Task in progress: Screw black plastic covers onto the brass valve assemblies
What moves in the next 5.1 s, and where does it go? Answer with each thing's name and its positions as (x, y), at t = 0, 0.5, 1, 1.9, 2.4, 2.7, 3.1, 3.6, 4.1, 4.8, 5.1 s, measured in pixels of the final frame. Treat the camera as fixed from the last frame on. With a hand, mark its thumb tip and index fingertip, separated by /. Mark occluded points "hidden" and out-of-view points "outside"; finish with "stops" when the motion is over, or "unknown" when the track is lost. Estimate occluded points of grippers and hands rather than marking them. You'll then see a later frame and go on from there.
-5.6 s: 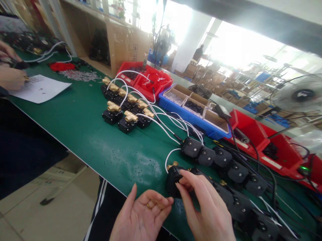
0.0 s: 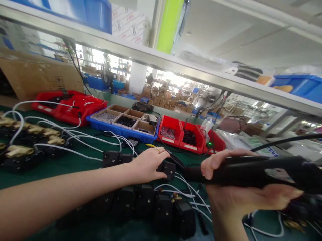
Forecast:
black electric screwdriver: (249, 172) (213, 144) (203, 129) (201, 125) (198, 125) (198, 125) (200, 126) (201, 128) (203, 132) (185, 121) (179, 121)
valve assembly with black cover: (168, 170) (170, 164) (173, 155) (173, 157) (173, 158) (173, 158) (173, 159) (173, 160) (168, 172) stops
valve assembly with black cover: (155, 164) (155, 164) (155, 164) (155, 164) (155, 164) (155, 164) (155, 164) (155, 164) (155, 164) (157, 153) (157, 153)
left hand: (164, 176)/(169, 159) (166, 174)/(170, 163) (172, 165)/(177, 153) (174, 155)/(176, 154) (174, 155)/(177, 153) (174, 156)/(177, 153) (174, 156)/(177, 154) (174, 157)/(176, 155) (164, 162)/(168, 155) (156, 162)/(162, 150) (157, 157)/(163, 149)
right hand: (304, 192)/(230, 157) (232, 147)/(202, 137) (216, 123)/(198, 125) (215, 117)/(195, 123) (213, 116)/(193, 121) (212, 115)/(193, 121) (213, 119)/(191, 123) unknown

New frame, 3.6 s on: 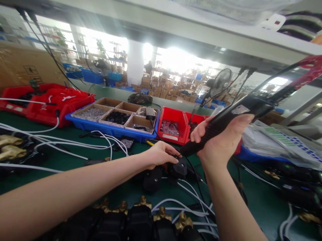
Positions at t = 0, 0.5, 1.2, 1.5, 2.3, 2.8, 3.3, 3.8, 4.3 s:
black electric screwdriver: (228, 130) (236, 137) (197, 117) (186, 117) (175, 112) (171, 111) (176, 113) (208, 120) (194, 123)
valve assembly with black cover: (178, 167) (170, 186) stops
valve assembly with black cover: (152, 179) (152, 179) (157, 160) (157, 160) (157, 161) (157, 161) (158, 163) (154, 175) (153, 179)
valve assembly with black cover: (136, 178) (136, 178) (136, 178) (136, 178) (136, 178) (136, 178) (136, 178) (136, 178) (139, 170)
left hand: (179, 163)/(181, 159) (165, 173)/(170, 161) (154, 171)/(162, 153) (156, 165)/(164, 152) (156, 158)/(162, 151) (157, 158)/(161, 152) (157, 161)/(162, 155) (152, 166)/(159, 165) (132, 181)/(142, 164)

